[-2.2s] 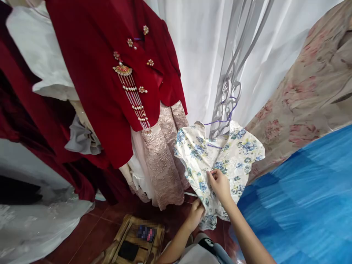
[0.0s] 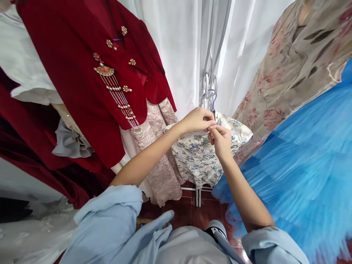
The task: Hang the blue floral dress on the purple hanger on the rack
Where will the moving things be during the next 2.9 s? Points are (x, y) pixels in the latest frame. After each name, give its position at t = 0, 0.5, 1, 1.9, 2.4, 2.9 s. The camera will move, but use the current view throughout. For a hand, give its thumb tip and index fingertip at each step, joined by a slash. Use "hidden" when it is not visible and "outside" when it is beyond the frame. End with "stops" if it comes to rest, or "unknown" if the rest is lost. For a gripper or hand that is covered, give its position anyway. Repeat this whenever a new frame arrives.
blue floral dress: (202, 154) (206, 148) (200, 159) (213, 198) (192, 152) (193, 145)
purple wire hanger: (213, 114) (213, 114) (213, 114) (213, 114) (213, 114) (200, 119)
left hand: (215, 123)/(213, 128) (204, 105)/(200, 108) (181, 135)/(180, 141) (175, 184)/(173, 186) (163, 116)/(165, 117) (195, 103)/(197, 97)
right hand: (210, 128)/(210, 136) (197, 168)/(196, 174) (188, 170)/(190, 160) (247, 183)/(249, 191) (241, 137)/(237, 135) (221, 135)/(224, 130)

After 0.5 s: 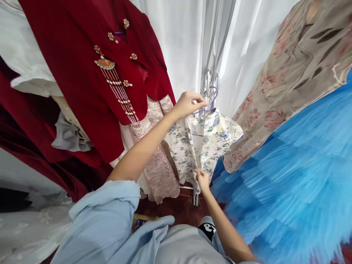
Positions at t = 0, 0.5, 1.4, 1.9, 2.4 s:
blue floral dress: (205, 147) (199, 158) (210, 197) (190, 150) (192, 143)
purple wire hanger: (209, 120) (209, 120) (209, 120) (209, 120) (201, 117)
left hand: (205, 102)/(200, 105) (180, 133)/(179, 139) (172, 181)/(170, 183) (164, 113)/(165, 114) (196, 100)/(198, 94)
right hand: (195, 166)/(194, 172) (186, 168)/(188, 158) (244, 183)/(246, 191) (240, 137)/(237, 135) (221, 134)/(224, 129)

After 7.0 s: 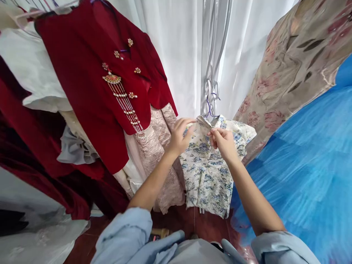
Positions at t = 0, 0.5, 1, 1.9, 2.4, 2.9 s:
blue floral dress: (209, 167) (210, 148) (203, 170) (204, 177) (190, 173) (189, 146)
purple wire hanger: (212, 120) (212, 120) (212, 120) (212, 120) (194, 118) (199, 114)
left hand: (192, 129)/(193, 127) (216, 114)/(212, 118) (191, 143)/(189, 152) (194, 176)/(193, 179) (174, 171)/(173, 172) (171, 104)/(173, 100)
right hand: (211, 129)/(209, 137) (205, 160)/(204, 167) (194, 175)/(195, 168) (229, 133)/(224, 130) (213, 131)/(210, 129) (218, 131)/(213, 131)

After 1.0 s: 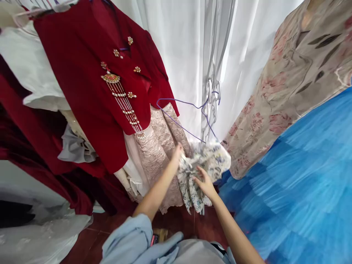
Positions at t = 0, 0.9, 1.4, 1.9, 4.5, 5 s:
blue floral dress: (202, 172) (203, 180) (189, 175) (188, 148) (196, 170) (205, 169)
purple wire hanger: (194, 119) (194, 119) (194, 119) (199, 115) (209, 125) (209, 125)
left hand: (190, 144)/(188, 153) (193, 179)/(192, 182) (172, 173)/(171, 174) (171, 104)/(174, 100) unknown
right hand: (194, 177)/(195, 170) (231, 136)/(225, 132) (214, 133)/(211, 130) (219, 133)/(213, 133) (209, 194)/(206, 198) (199, 186)/(201, 192)

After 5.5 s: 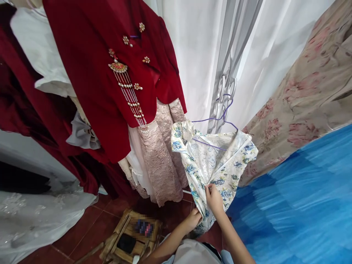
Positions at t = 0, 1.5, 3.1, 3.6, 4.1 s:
blue floral dress: (212, 170) (208, 170) (208, 166) (204, 160) (205, 192)
left hand: (207, 212)/(208, 212) (207, 218)/(208, 213) (224, 135)/(222, 138) (204, 103)/(201, 105) (199, 149)/(198, 157)
right hand: (205, 185)/(207, 189) (214, 128)/(215, 136) (217, 140)/(220, 143) (204, 176)/(204, 179) (189, 178)/(190, 173)

